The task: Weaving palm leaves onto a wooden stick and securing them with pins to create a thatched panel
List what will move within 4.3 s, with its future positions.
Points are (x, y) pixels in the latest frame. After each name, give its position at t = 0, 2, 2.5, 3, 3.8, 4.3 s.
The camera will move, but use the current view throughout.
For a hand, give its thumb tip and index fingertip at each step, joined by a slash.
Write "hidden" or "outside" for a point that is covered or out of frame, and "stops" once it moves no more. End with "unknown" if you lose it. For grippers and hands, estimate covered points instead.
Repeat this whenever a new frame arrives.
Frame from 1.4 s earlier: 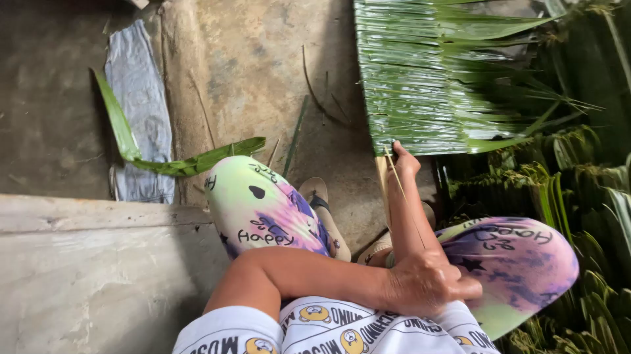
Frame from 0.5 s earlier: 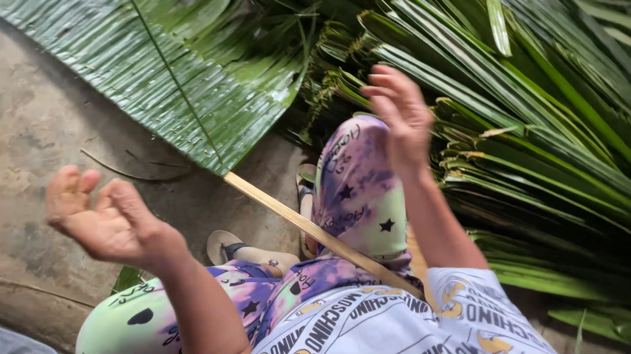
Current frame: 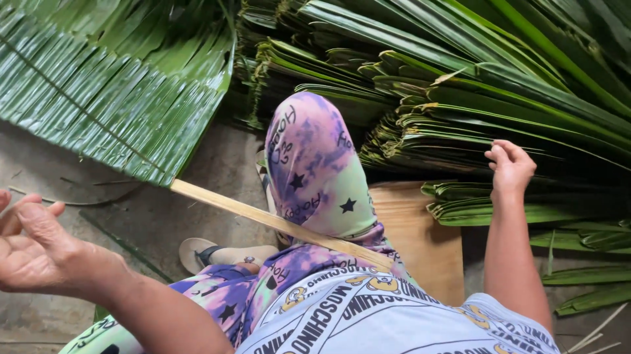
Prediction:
long green palm leaf: hidden outside outside (23, 195) (169, 227) (163, 237)
left hand: (25, 204)/(17, 199) (1, 238)/outside outside outside (186, 189)/(182, 187) (182, 192)/(177, 192)
right hand: (496, 148)/(494, 141) outside unknown

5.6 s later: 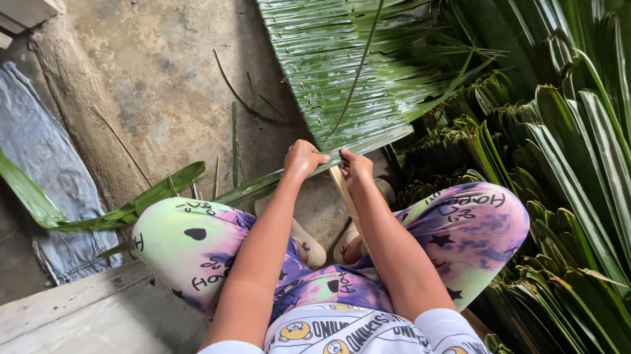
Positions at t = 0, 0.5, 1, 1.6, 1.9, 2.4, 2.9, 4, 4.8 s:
long green palm leaf: (276, 177) (274, 178) (335, 151) (344, 146) (389, 106) (409, 128) (411, 133) (403, 119) (408, 116)
left hand: (328, 161)/(322, 156) (328, 160)/(320, 154) (329, 154)/(306, 156) (333, 147)/(326, 145) (337, 145)/(329, 142) (327, 148)/(325, 151) (324, 145)/(326, 151) (314, 140)/(316, 147) (318, 136)/(315, 141)
right hand: (340, 146)/(345, 153) (341, 147)/(345, 152) (340, 143)/(346, 150) (345, 142)/(351, 154) (350, 132)/(357, 134) (360, 136)/(363, 145) (359, 138)/(360, 147) (348, 127)/(348, 137) (352, 128)/(351, 138)

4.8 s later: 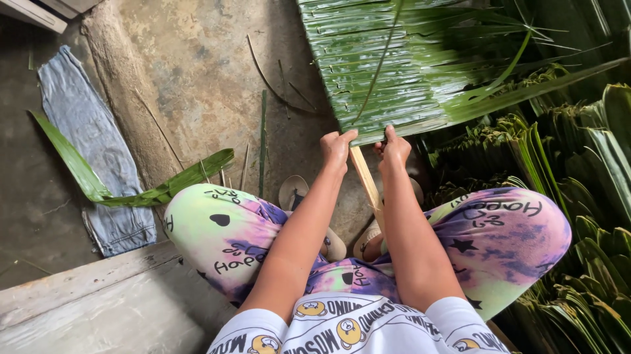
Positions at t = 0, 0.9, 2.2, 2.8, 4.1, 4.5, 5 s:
thatched palm panel on a wooden stick: (377, 69) (376, 65) (372, 63) (371, 64) (372, 68) (374, 64) (369, 37)
long green palm leaf: (454, 115) (459, 104) (446, 104) (443, 104) (445, 103) (450, 105) (446, 101)
thin green stitching strip: (383, 59) (383, 59) (360, 98) (360, 108) (360, 125) (356, 120) (363, 102)
left hand: (352, 132)/(348, 137) (356, 132)/(349, 133) (349, 111)/(350, 106) (350, 117)/(345, 113) (350, 122)/(348, 118) (348, 132)/(342, 120) (358, 137)/(353, 139)
right hand: (389, 125)/(387, 136) (368, 124)/(375, 136) (362, 122)/(366, 134) (363, 122)/(366, 133) (361, 124)/(365, 132) (365, 123)/(369, 134) (363, 113)/(365, 125)

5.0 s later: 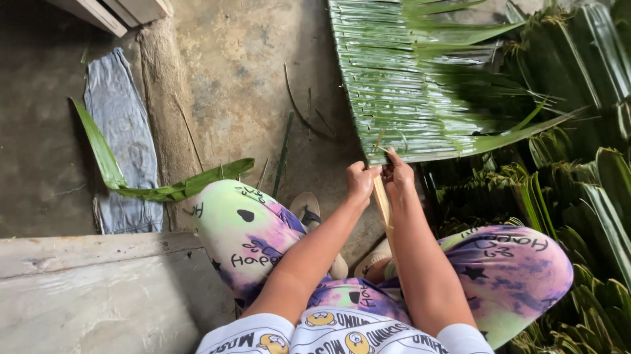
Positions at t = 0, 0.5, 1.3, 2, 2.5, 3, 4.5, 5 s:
thatched palm panel on a wooden stick: (404, 84) (407, 84) (412, 97) stops
long green palm leaf: hidden hidden hidden outside hidden hidden (327, 182) (325, 184)
left hand: (381, 168)/(375, 169) (380, 153)/(374, 164) (357, 181)/(354, 185) (355, 186)/(354, 189) (351, 157)/(352, 156) (353, 109)/(331, 82) (383, 172)/(378, 170) (383, 172)/(378, 170)
right hand: (388, 147)/(388, 158) (415, 145)/(426, 141) outside outside unknown

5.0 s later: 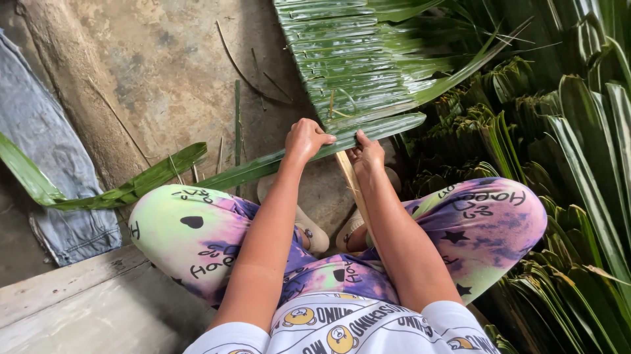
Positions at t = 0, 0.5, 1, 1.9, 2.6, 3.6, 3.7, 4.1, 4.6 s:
long green palm leaf: (276, 162) (275, 165) (273, 167) (347, 137) (399, 105) (405, 125) (404, 129) (402, 131) (399, 124)
left hand: (334, 141)/(328, 139) (333, 141)/(326, 136) (335, 144)/(308, 132) (335, 138)/(327, 143) (339, 128)/(333, 128) (324, 129)/(327, 135) (323, 131)/(327, 137) (322, 127)/(326, 133) (319, 127)/(323, 133)

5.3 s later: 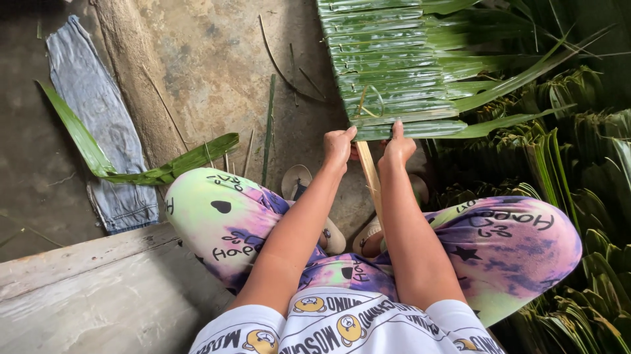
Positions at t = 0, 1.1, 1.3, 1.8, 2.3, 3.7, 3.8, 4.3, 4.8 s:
thatched palm panel on a wooden stick: (386, 64) (385, 65) (385, 67) (384, 69) (385, 68) (375, 67) (375, 68) (368, 67) (369, 70)
thin green stitching strip: (369, 99) (369, 99) (369, 99) (369, 99) (369, 99) (365, 91) (367, 95) (364, 103) (353, 112)
left hand: (353, 128)/(355, 136) (353, 131)/(355, 136) (357, 134)/(358, 136) (356, 133)/(358, 137) (361, 126)/(357, 131) (359, 95)/(355, 94) (359, 99)/(354, 98) (345, 126)/(350, 119) (334, 145)/(337, 138)
right hand: (398, 120)/(395, 133) (395, 119)/(396, 128) (394, 120)/(395, 129) (394, 120)/(395, 128) (395, 120)/(396, 129) (371, 113)/(379, 125) stops

